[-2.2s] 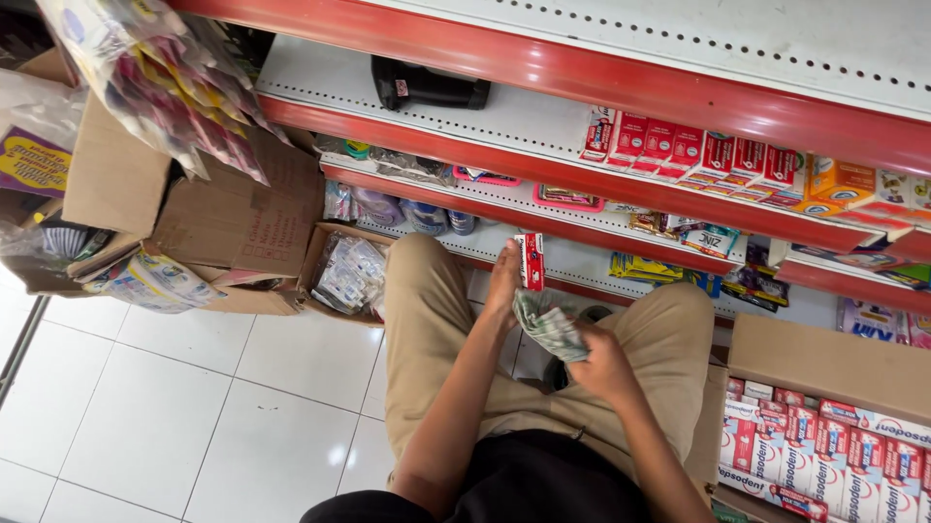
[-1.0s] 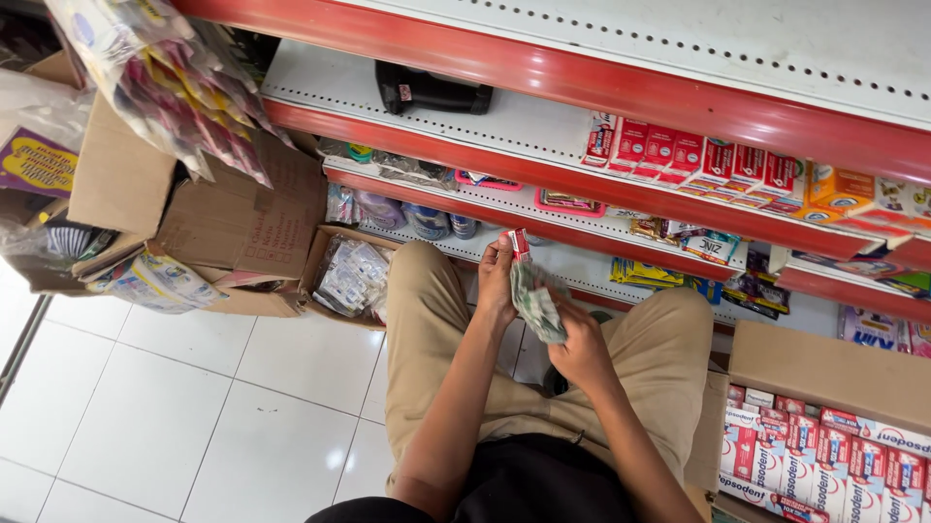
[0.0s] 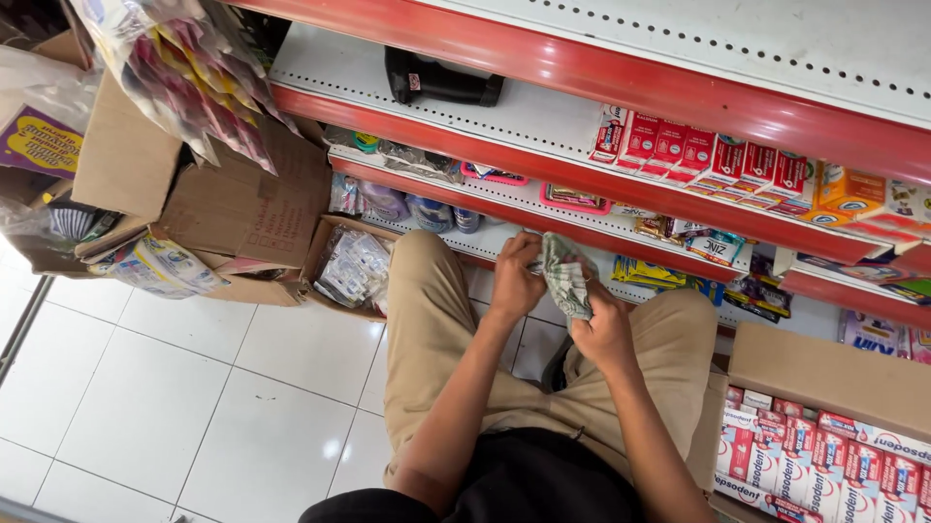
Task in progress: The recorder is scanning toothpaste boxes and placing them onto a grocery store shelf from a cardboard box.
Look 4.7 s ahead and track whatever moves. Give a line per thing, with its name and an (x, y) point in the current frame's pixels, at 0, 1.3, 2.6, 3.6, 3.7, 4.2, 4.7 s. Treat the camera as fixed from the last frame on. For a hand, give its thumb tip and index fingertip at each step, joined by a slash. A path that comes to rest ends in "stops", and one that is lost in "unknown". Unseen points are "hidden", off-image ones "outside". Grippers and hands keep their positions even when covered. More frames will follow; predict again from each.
small red and white Pepsodent box: (538, 266) (521, 244) (496, 238) (482, 254) (495, 260) (489, 240) (490, 247)
green checked cloth: (566, 276) (581, 307) (686, 344) stops
black handheld barcode scanner: (441, 80) (441, 80) (441, 80) (552, 309) (554, 323) (567, 330) (557, 325)
left hand: (555, 270)/(553, 250) (505, 235)/(509, 236) (484, 235)/(480, 244) (464, 231)/(465, 216) (480, 231)/(488, 218) (453, 212)/(486, 201) (449, 239)/(459, 225)
right hand: (580, 299)/(575, 283) (597, 315)/(599, 291) (468, 167)/(466, 140) (554, 335)/(543, 319) (555, 351)/(548, 345) (558, 354)/(550, 332) (544, 346)/(539, 328)

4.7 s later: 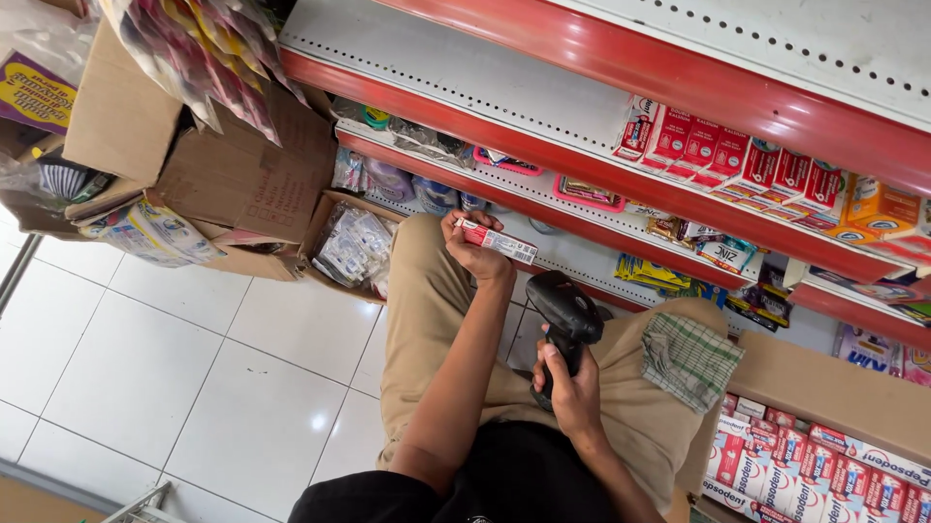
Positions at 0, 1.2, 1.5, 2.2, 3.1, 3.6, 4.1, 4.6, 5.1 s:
small red and white Pepsodent box: (496, 241) (445, 179) (463, 179) (561, 204) (602, 127) (605, 129) stops
black handheld barcode scanner: (563, 327) (474, 48) (458, 38) (476, 60) stops
left hand: (454, 230)/(465, 217) (423, 206)/(428, 206) (437, 201)/(451, 206) (502, 185)/(540, 214) (606, 150)/(615, 101) (609, 160)/(628, 123) (612, 158)/(625, 127) (610, 161)/(624, 129) (604, 158)/(623, 132)
right hand: (547, 347)/(542, 327) (483, 84)/(492, 21) (469, 71)/(476, 3) (572, 200)/(603, 154) (654, 156)/(675, 110) (650, 163)/(662, 130) stops

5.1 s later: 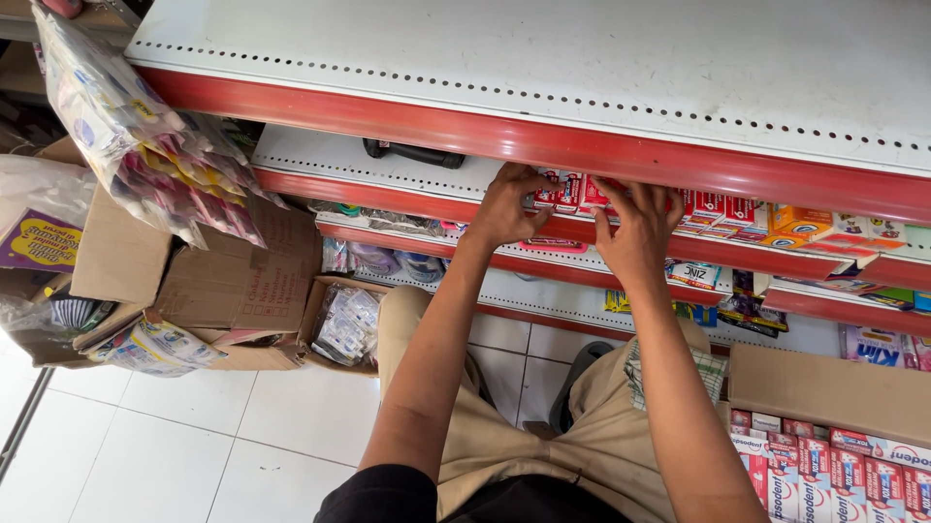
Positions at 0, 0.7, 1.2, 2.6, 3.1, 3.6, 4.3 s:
small red and white Pepsodent box: (764, 447) (764, 447) (764, 447) (748, 448) (596, 355) (536, 302) (538, 318)
left hand: (548, 212)/(559, 186) (555, 217)/(557, 187) (556, 216)/(559, 186) (709, 466)/(714, 460) (535, 332)/(541, 324) (475, 284)/(542, 268) (489, 283)/(544, 265)
right hand: (594, 212)/(595, 181) (595, 214)/(595, 182) (650, 267)/(654, 248) (761, 468)/(771, 469) (591, 379)/(578, 366) (579, 350)/(563, 340) (629, 398)/(660, 338)

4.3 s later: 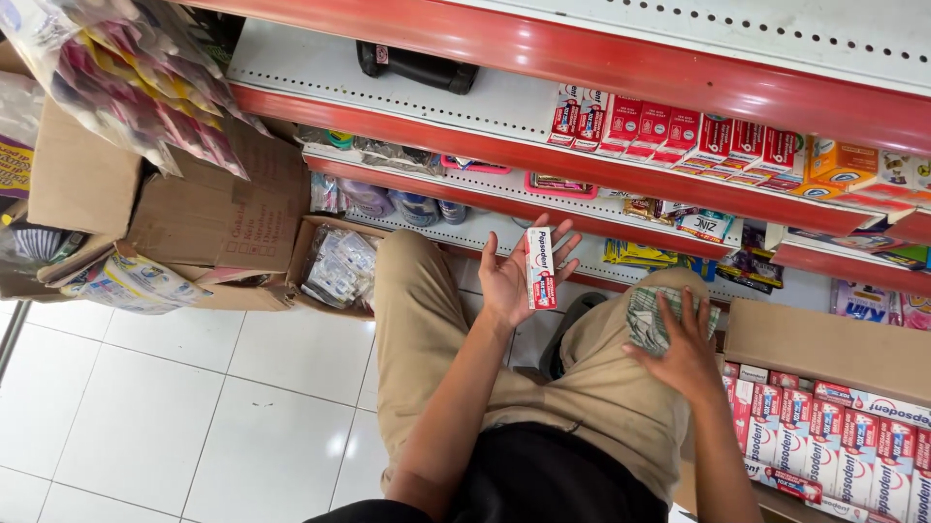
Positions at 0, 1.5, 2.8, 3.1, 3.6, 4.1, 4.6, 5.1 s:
small red and white Pepsodent box: (540, 267) (514, 261) (522, 255) (503, 261) (526, 232) (532, 218) (555, 263) (534, 237)
green checked cloth: (666, 318) (523, 303) (521, 277) (513, 324) (531, 278) (536, 251) (565, 226) (537, 259)
left hand: (489, 231)/(548, 213) (472, 245)/(515, 223) (499, 254)/(529, 249) (491, 236)/(523, 233) (503, 215)/(532, 226) (514, 223)/(539, 219) (546, 232)/(559, 224) (528, 230)/(548, 228)
right hand: (624, 354)/(660, 294) (545, 335)/(511, 294) (539, 296)/(509, 265) (538, 349)/(522, 334) (552, 306)/(524, 268) (553, 283)/(531, 239) (569, 255)/(570, 224) (556, 288)/(540, 247)

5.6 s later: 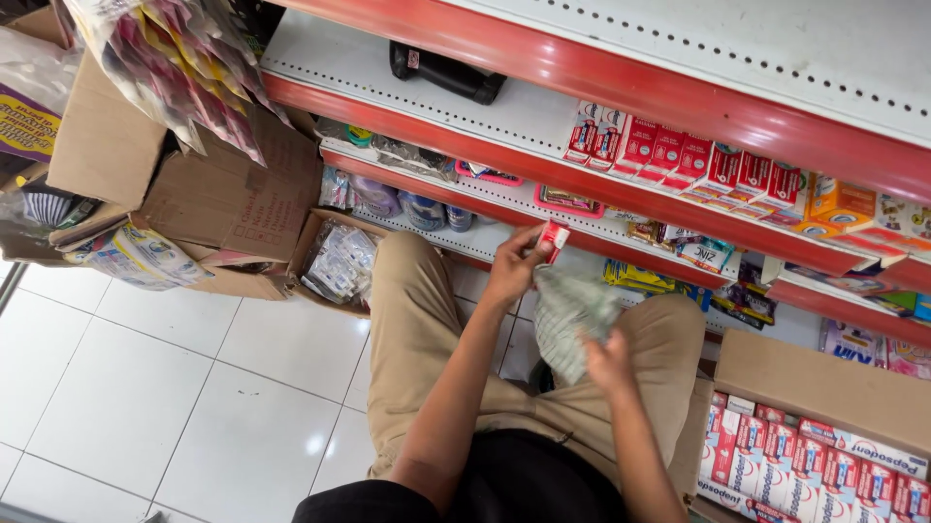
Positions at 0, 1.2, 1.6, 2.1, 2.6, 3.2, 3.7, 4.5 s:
small red and white Pepsodent box: (550, 244) (567, 288) (535, 257) (534, 246) (546, 244) (536, 236) (442, 210) (443, 234)
green checked cloth: (573, 320) (586, 257) (572, 315) (583, 297) (613, 308) (689, 339) (684, 345) (676, 354)
black handheld barcode scanner: (445, 71) (445, 71) (445, 71) (445, 71) (445, 71) (445, 71) (429, 49) (499, 337)
left hand: (550, 243)/(551, 225) (559, 240)/(585, 237) (507, 226)/(531, 234) (501, 219)/(524, 217) (524, 219)/(537, 210) (537, 247)/(537, 232) (425, 215)/(427, 189) (458, 235)/(446, 213)
right hand: (584, 334)/(581, 325) (586, 290)/(587, 277) (591, 348)/(578, 331) (601, 295)/(591, 280) (634, 316)/(632, 294) (621, 307)/(661, 277) (459, 90)/(450, 36) (491, 364)/(486, 335)

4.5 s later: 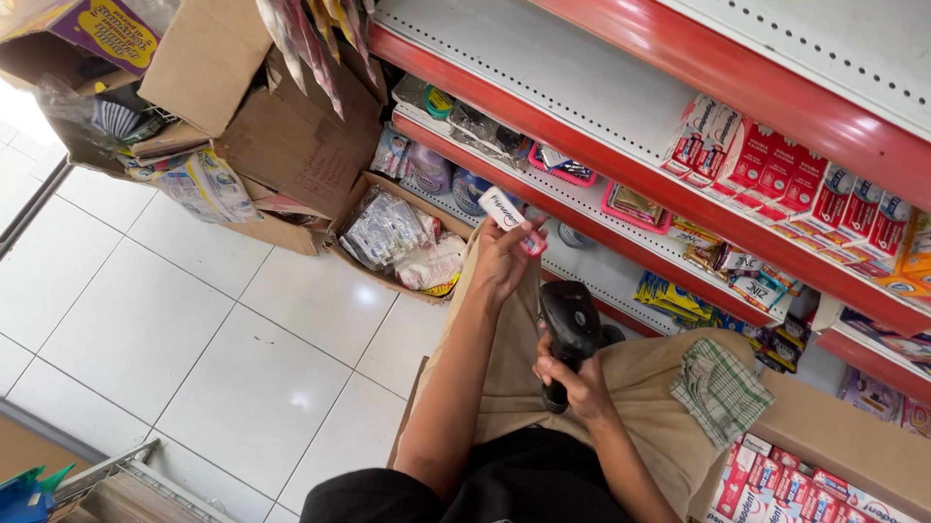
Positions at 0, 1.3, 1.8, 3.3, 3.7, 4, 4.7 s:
small red and white Pepsodent box: (512, 221) (526, 219) (518, 207) (670, 142) hidden hidden hidden
black handheld barcode scanner: (567, 334) (571, 317) (588, 236) (549, 69) stops
left hand: (527, 225)/(519, 201) (517, 217)/(527, 201) (506, 203)/(505, 188) (692, 126)/(688, 119) (689, 185)/(698, 137) (689, 187)/(707, 137) (727, 221)/(791, 154)
right hand: (542, 360)/(541, 330) (551, 340)/(545, 313) (566, 270)/(570, 243) (651, 231)/(673, 197) (721, 215)/(749, 187) (715, 212)/(744, 174) (788, 233)/(819, 190)

